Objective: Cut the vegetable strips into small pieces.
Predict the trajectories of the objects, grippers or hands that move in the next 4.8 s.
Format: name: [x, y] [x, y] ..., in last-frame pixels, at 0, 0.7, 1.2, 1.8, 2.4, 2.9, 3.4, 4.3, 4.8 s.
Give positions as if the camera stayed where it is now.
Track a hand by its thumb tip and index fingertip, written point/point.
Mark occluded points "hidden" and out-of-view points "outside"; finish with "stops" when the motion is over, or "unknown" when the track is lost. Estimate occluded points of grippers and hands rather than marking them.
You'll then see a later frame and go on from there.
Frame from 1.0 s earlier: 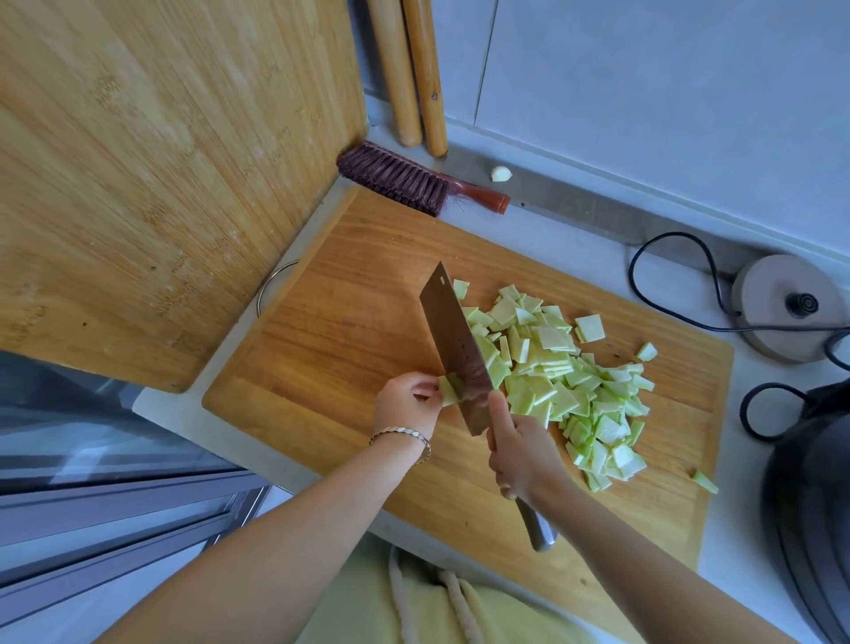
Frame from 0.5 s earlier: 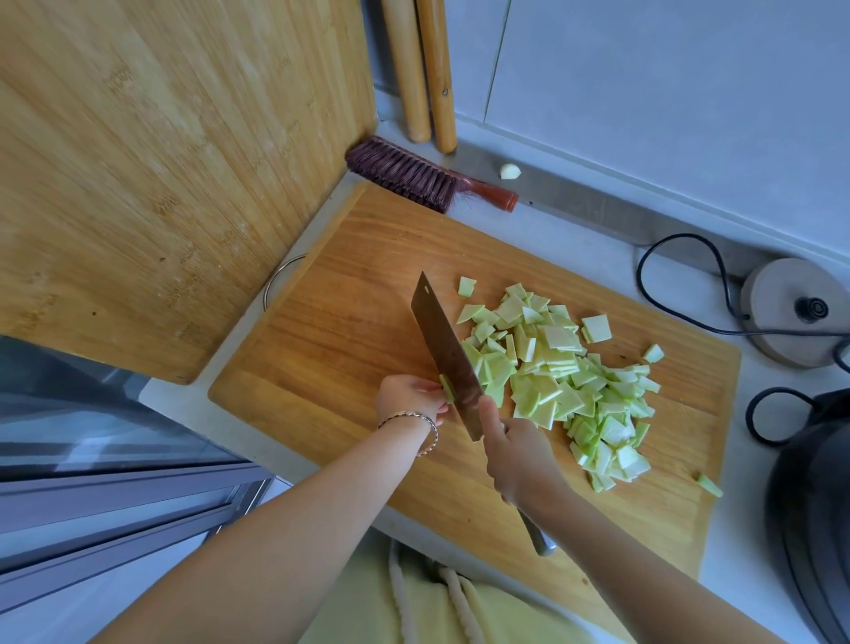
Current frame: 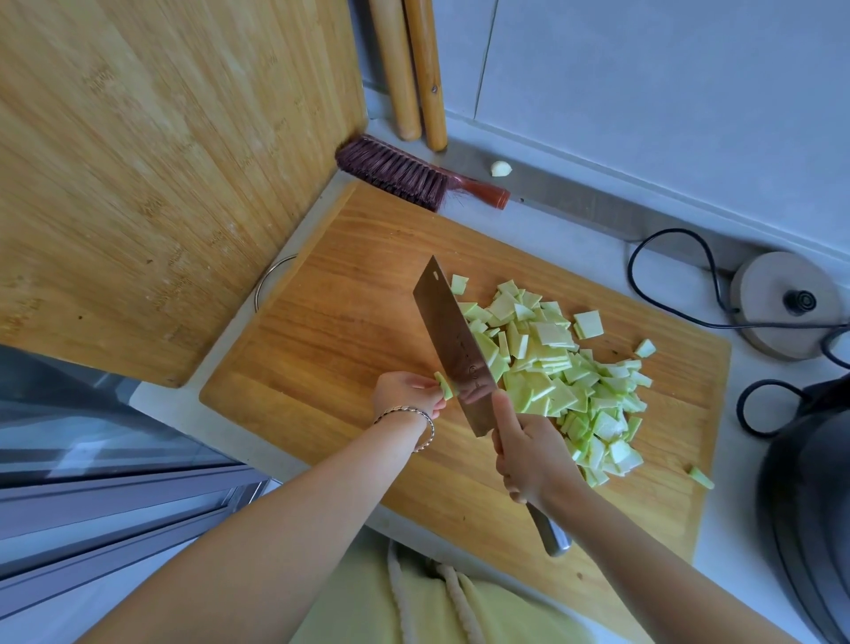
steel cleaver: [461, 359] [454, 368] [458, 354] [571, 386] [583, 419] [638, 393] [725, 414] [622, 398] [693, 373]
pile of chopped green vegetable pieces: [558, 376] [558, 376] [558, 376] [595, 377] [593, 363] [565, 394] [573, 386] [540, 375] [531, 372]
left hand: [448, 390]/[444, 393] [444, 396]/[442, 391] [444, 395]/[446, 391] [592, 383]/[611, 338] [570, 357]/[580, 347] [582, 380]/[587, 324] [555, 381]/[539, 379] [495, 347]/[500, 310] [491, 282]/[467, 262]
right hand: [490, 389]/[501, 447] [483, 396]/[496, 452] [482, 388]/[491, 444] [588, 401]/[631, 451] [626, 464]/[675, 468] [679, 423]/[701, 498] [747, 462]/[722, 528] [619, 444]/[619, 507] [704, 411]/[709, 473]

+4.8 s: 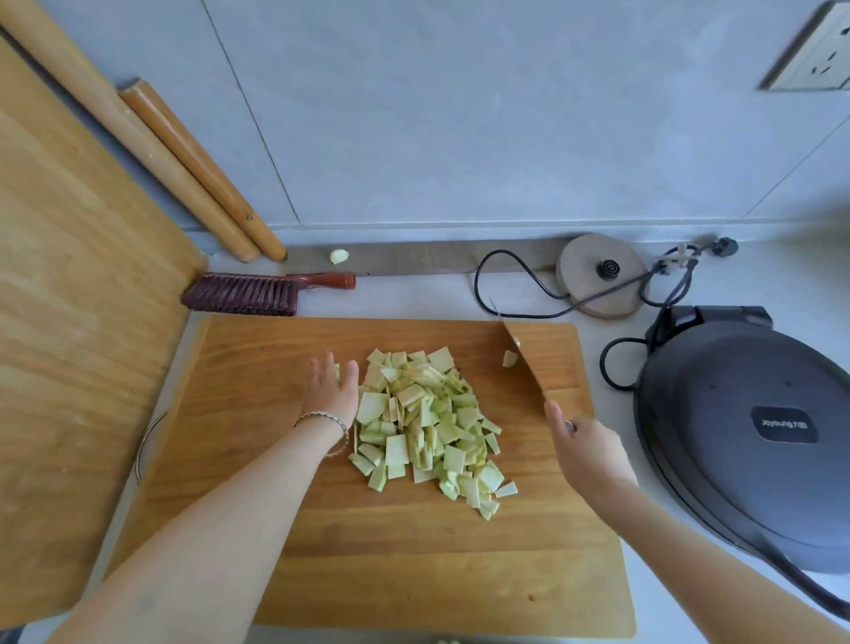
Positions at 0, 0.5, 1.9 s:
steel cleaver: [530, 372] [466, 374] [560, 381]
left hand: [351, 362]/[330, 351] [381, 349]/[377, 328] [386, 368]/[404, 356]
right hand: [551, 400]/[574, 451] [509, 409]/[548, 449] [578, 433]/[597, 462]

